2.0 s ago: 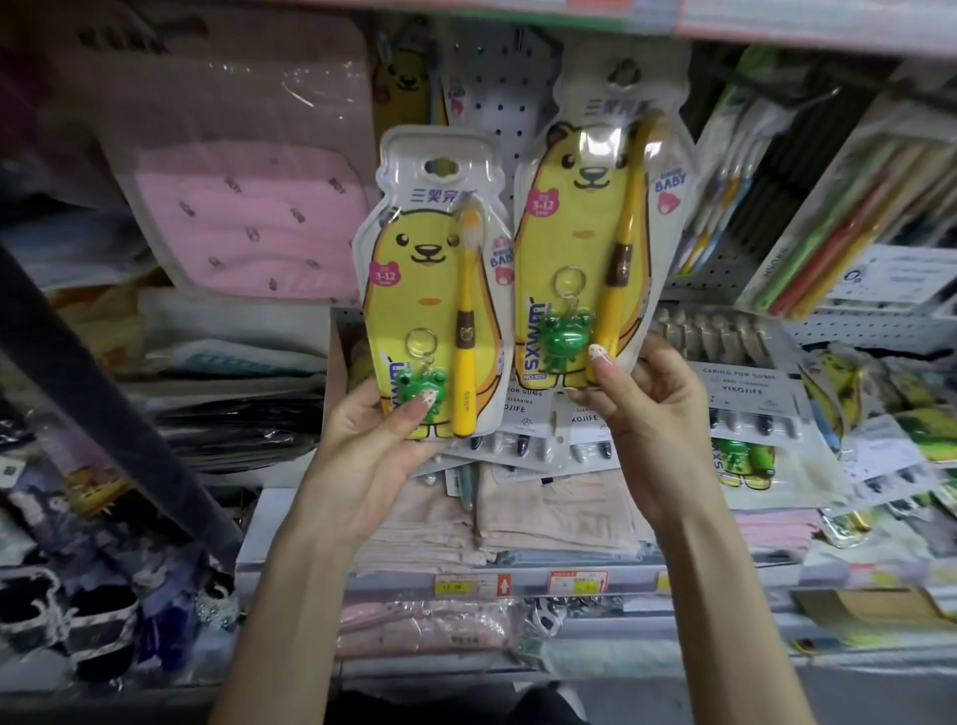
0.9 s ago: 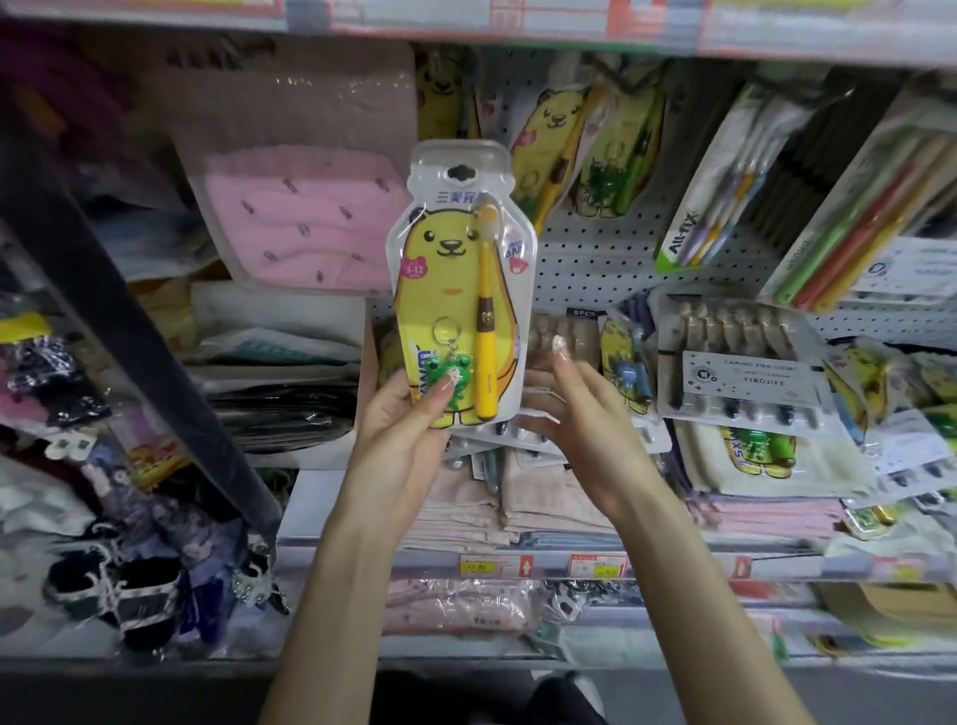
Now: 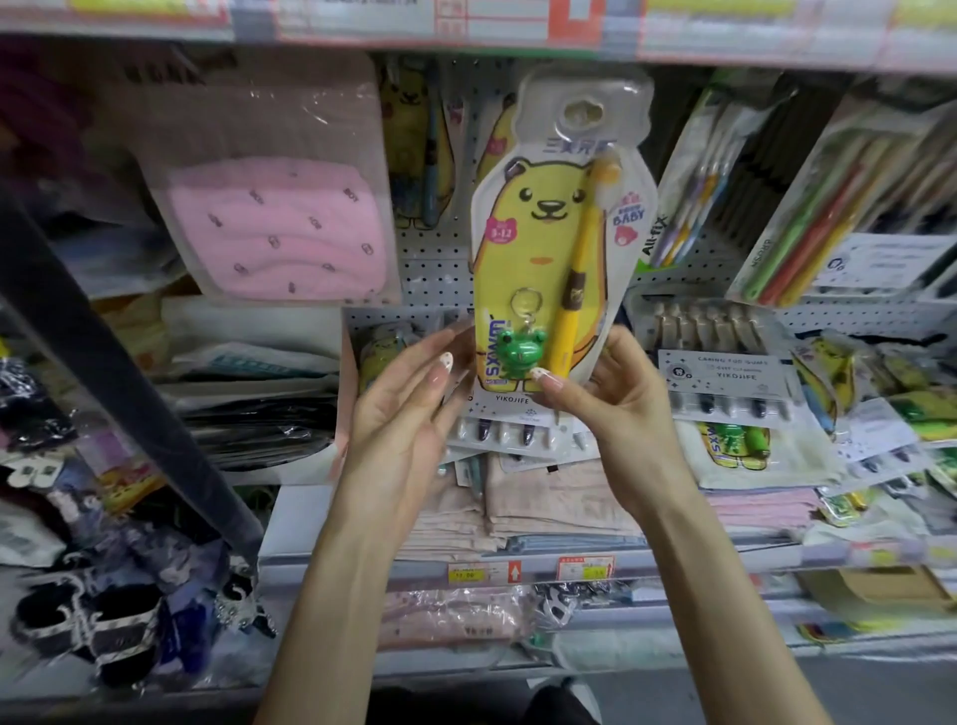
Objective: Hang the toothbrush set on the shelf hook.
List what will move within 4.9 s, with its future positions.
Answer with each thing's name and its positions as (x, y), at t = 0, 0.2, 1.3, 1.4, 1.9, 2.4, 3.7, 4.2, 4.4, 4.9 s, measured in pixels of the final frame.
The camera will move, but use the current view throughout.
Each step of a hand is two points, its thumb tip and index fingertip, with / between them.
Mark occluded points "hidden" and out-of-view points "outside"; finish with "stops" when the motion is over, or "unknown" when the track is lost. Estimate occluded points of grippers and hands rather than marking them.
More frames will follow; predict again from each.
yellow children's toothbrush pack: (556, 247) (580, 236) (542, 184) (528, 185) stops
white six-piece toothbrush set: (516, 407) (516, 407) (516, 407) (516, 407) (516, 407) (503, 339) (729, 369) outside outside outside
left hand: (452, 369)/(460, 331) (448, 371)/(457, 334) (387, 385)/(403, 358) (389, 397)/(406, 369) (426, 412)/(433, 401) (417, 411)/(425, 400) (621, 471)/(608, 440) (757, 453)/(766, 412) (855, 434)/(857, 389) outside
right hand: (536, 378)/(557, 343) (557, 360)/(569, 324) (540, 279)/(551, 277) (553, 317)/(560, 314) (586, 426)/(593, 432) (539, 396)/(552, 403) (727, 484)/(709, 445) (893, 459)/(872, 420) outside outside

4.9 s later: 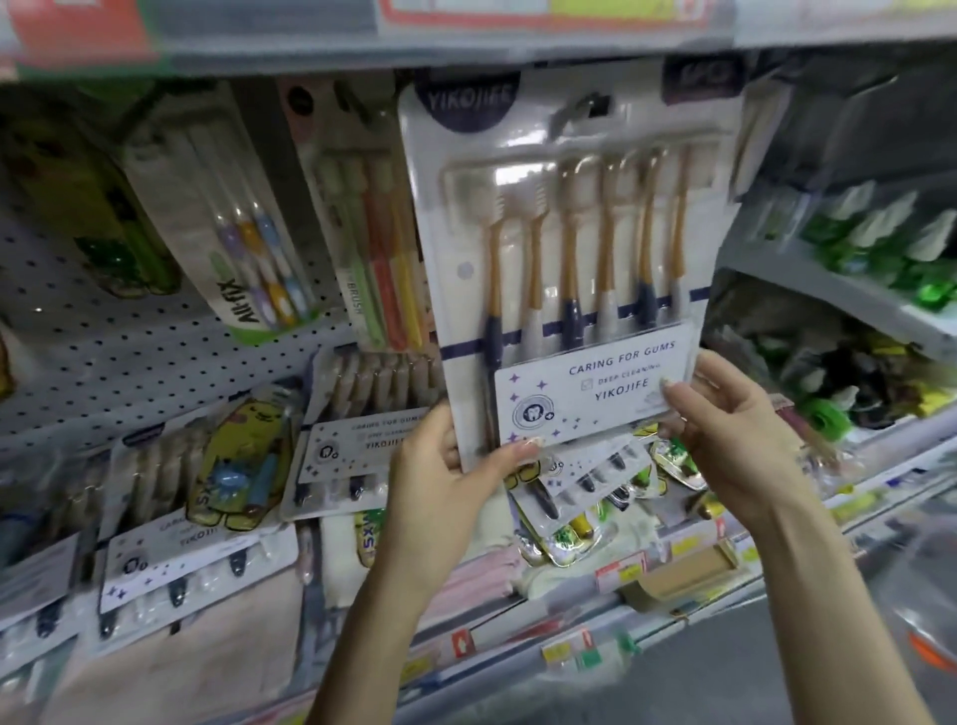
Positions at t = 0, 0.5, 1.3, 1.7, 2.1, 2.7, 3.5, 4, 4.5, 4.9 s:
white six-piece toothbrush set: (571, 262) (501, 248) (489, 216) stops
white six-piece toothbrush set: (363, 431) (363, 431) (363, 431) (358, 433) (348, 427) (357, 451) (218, 489) (489, 332) (798, 236) (865, 198)
left hand: (544, 441)/(509, 419) (482, 360)/(468, 337) (350, 407)/(353, 410) (280, 484)/(273, 462) (279, 480)/(283, 461) (274, 476)/(271, 448) (247, 641)/(234, 575) (459, 515)/(441, 485) (709, 390)/(696, 370) (776, 350)/(744, 335)
right hand: (671, 384)/(654, 352) (589, 317)/(588, 313) (545, 376)/(536, 376) (461, 435)/(451, 439) (401, 443)/(426, 426) (432, 477)/(458, 445) (373, 562)/(381, 495) (569, 473)/(582, 416) (819, 351)/(785, 316) (868, 317)/(815, 298)

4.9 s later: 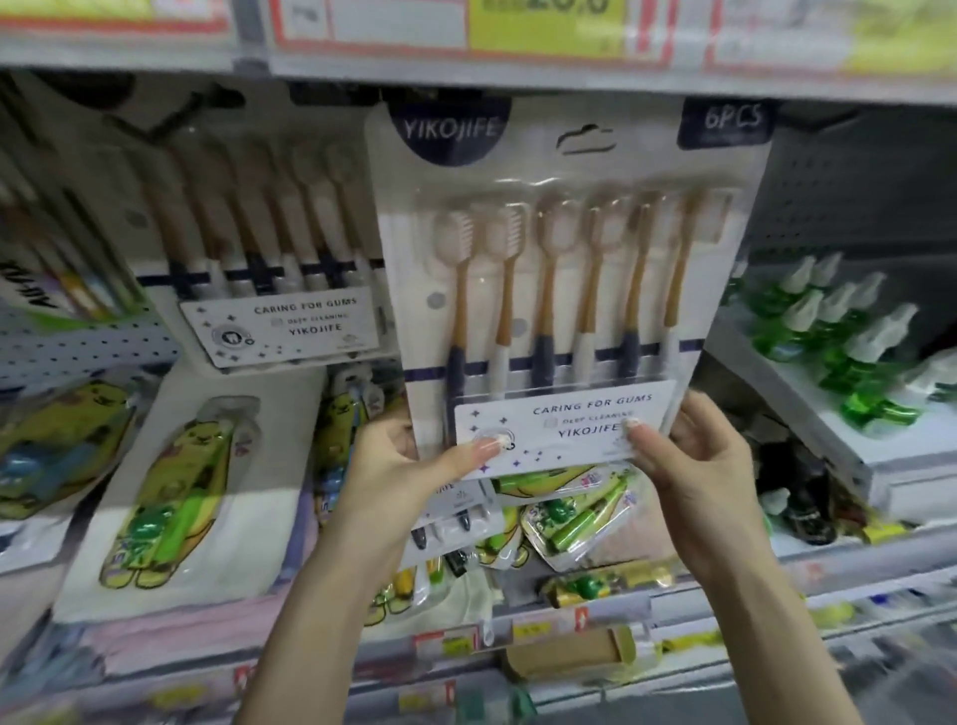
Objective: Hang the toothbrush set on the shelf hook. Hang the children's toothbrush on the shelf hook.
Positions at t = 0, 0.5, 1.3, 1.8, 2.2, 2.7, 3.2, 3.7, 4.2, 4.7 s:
white six-piece toothbrush set: (561, 287) (607, 289) (595, 289) (542, 252) (548, 232) stops
white six-piece toothbrush set: (456, 516) (456, 516) (456, 516) (456, 516) (456, 516) (456, 516) (412, 476) (459, 464) (535, 476) (517, 515)
yellow children's toothbrush pack: (416, 421) (416, 421) (416, 421) (416, 421) (416, 421) (416, 421) (416, 421) (453, 421) (534, 429) (512, 469)
left hand: (507, 451)/(498, 423) (530, 449)/(516, 420) (528, 432)/(520, 407) (488, 330)/(480, 331) (427, 383)/(428, 390) (330, 496)/(347, 494) (330, 499)/(344, 497) (332, 505)/(351, 495) (380, 503)/(389, 499) (446, 492)/(425, 491)
right hand: (639, 432)/(631, 391) (660, 432)/(654, 395) (656, 410)/(639, 370) (593, 336)/(591, 330) (576, 379)/(579, 372) (492, 493)/(504, 489) (452, 484)/(478, 474) (496, 490)/(502, 472) (585, 505)/(582, 481) (587, 550)/(566, 513)

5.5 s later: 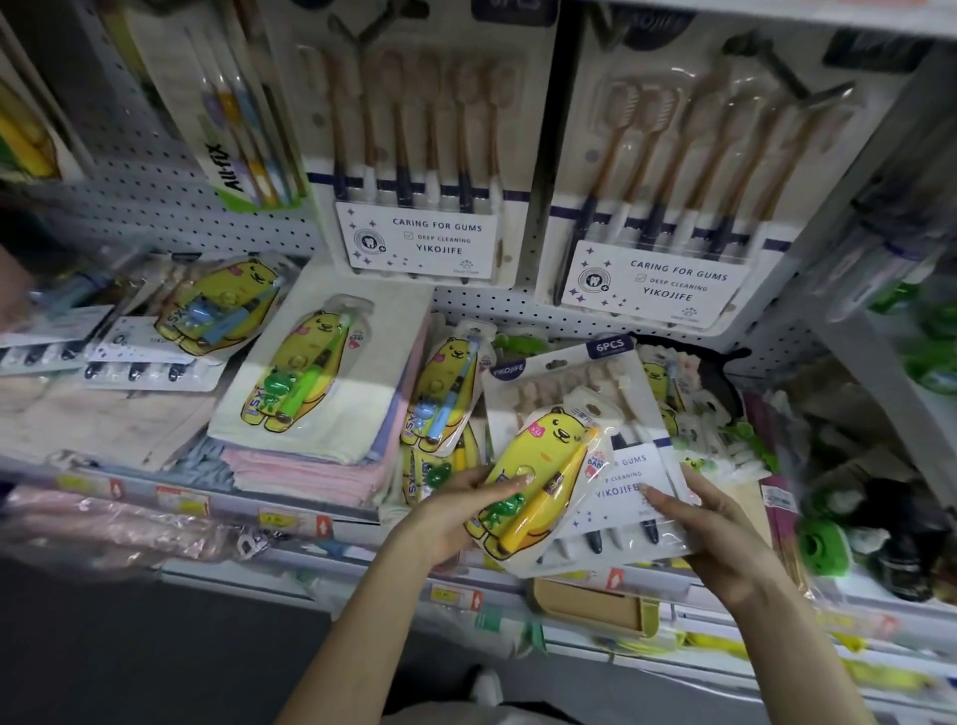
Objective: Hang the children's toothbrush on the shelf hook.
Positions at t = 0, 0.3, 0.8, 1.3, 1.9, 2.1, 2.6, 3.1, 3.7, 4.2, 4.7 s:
white six-piece toothbrush set: (591, 453) (611, 452) (604, 453) (611, 474) (597, 495) (580, 452) (696, 248) (771, 250) (703, 211) (715, 205) (715, 205)
yellow children's toothbrush pack: (541, 481) (524, 497) (460, 452) (426, 431) (410, 421) (403, 422) (356, 374) (368, 360) (379, 348) (380, 356) (200, 320)
left hand: (533, 474)/(515, 466) (516, 485)/(500, 488) (460, 450)/(449, 444) (408, 440)/(428, 433) (392, 427)/(417, 424) (384, 425)/(412, 428) (352, 412)/(361, 388) (364, 409)/(371, 376) (379, 401)/(380, 360) (368, 393)/(376, 364) (138, 364)/(187, 342)
right hand: (644, 498)/(637, 465) (661, 496)/(654, 469) (654, 498)/(652, 471) (685, 539)/(675, 487) (664, 534)/(657, 490) (661, 514)/(650, 458) (753, 418)/(747, 349) (779, 408)/(786, 349) (725, 328)/(711, 311) (473, 410)/(463, 415) (209, 424)/(200, 383)

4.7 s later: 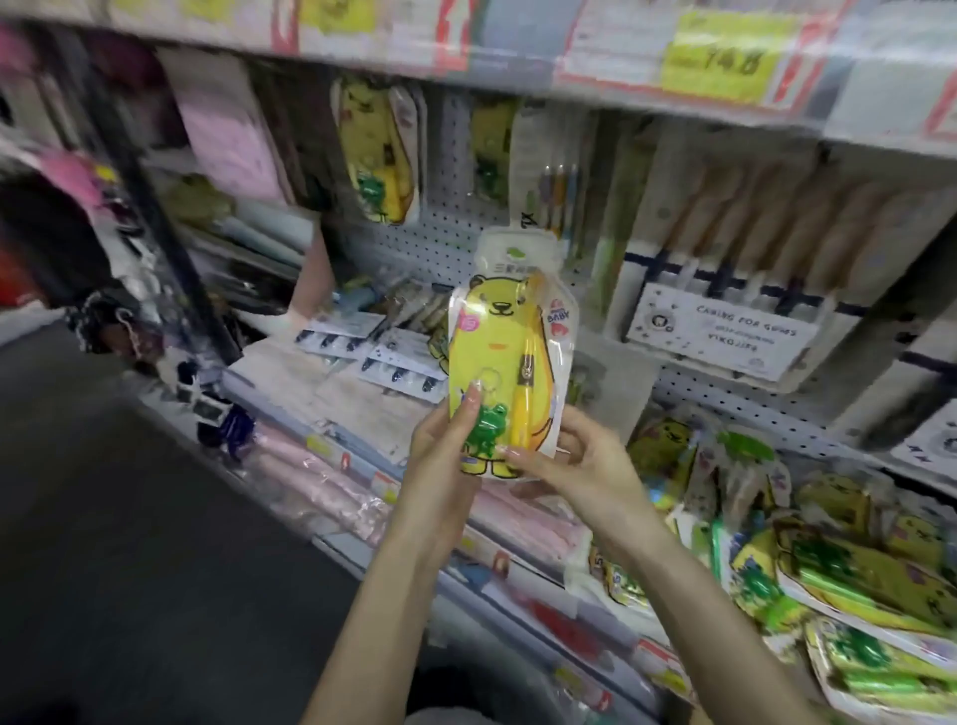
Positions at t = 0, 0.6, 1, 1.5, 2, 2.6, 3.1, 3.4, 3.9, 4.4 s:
yellow children's toothbrush pack: (508, 359) (299, 174) (252, 148) (283, 155) (292, 152) (274, 141) (281, 137) (308, 142) (365, 145) (364, 143)
left hand: (481, 390)/(500, 376) (291, 226)/(329, 228) (249, 182)/(293, 189) (277, 194)/(320, 202) (288, 192)/(323, 203) (264, 185)/(299, 186) (267, 177)/(316, 193) (305, 190)/(332, 198) (362, 168)/(392, 179) (359, 292)/(369, 304)
right hand: (507, 453)/(511, 416) (328, 292)/(334, 263) (290, 247)/(302, 216) (300, 245)/(316, 227) (313, 250)/(326, 232) (309, 249)/(315, 227) (312, 246)/(321, 220) (328, 240)/(340, 222) (367, 206)/(377, 203) (463, 372)/(475, 362)

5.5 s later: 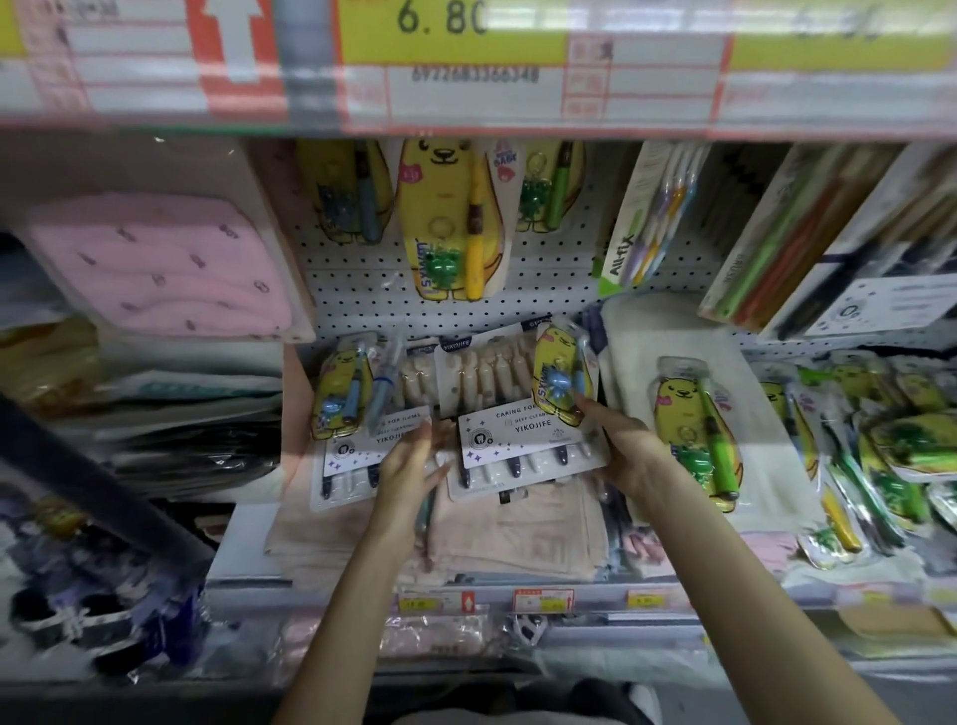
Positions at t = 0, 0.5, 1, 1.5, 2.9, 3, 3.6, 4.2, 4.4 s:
white six-piece toothbrush set: (519, 411) (524, 408) (537, 430) (501, 463) (387, 523) (366, 526) (176, 563) (102, 559) (97, 526)
blue children's toothbrush pack: (564, 371) (576, 369) (608, 390) (573, 415) (460, 631) outside hidden (13, 420) outside
left hand: (430, 423)/(444, 429) (427, 419)/(442, 426) (445, 436)/(434, 422) (479, 495)/(472, 470) (392, 555)/(385, 515) (368, 567)/(355, 521) (221, 657)/(236, 569) (209, 607)/(198, 564) (198, 596)/(186, 537)
right hand: (562, 395)/(559, 408) (557, 430)/(563, 423) (582, 481)/(583, 463) (573, 516)/(563, 488) (571, 532)/(548, 479) (558, 536)/(529, 484) (392, 453)/(375, 412) (331, 394)/(319, 351) (321, 387)/(309, 342)

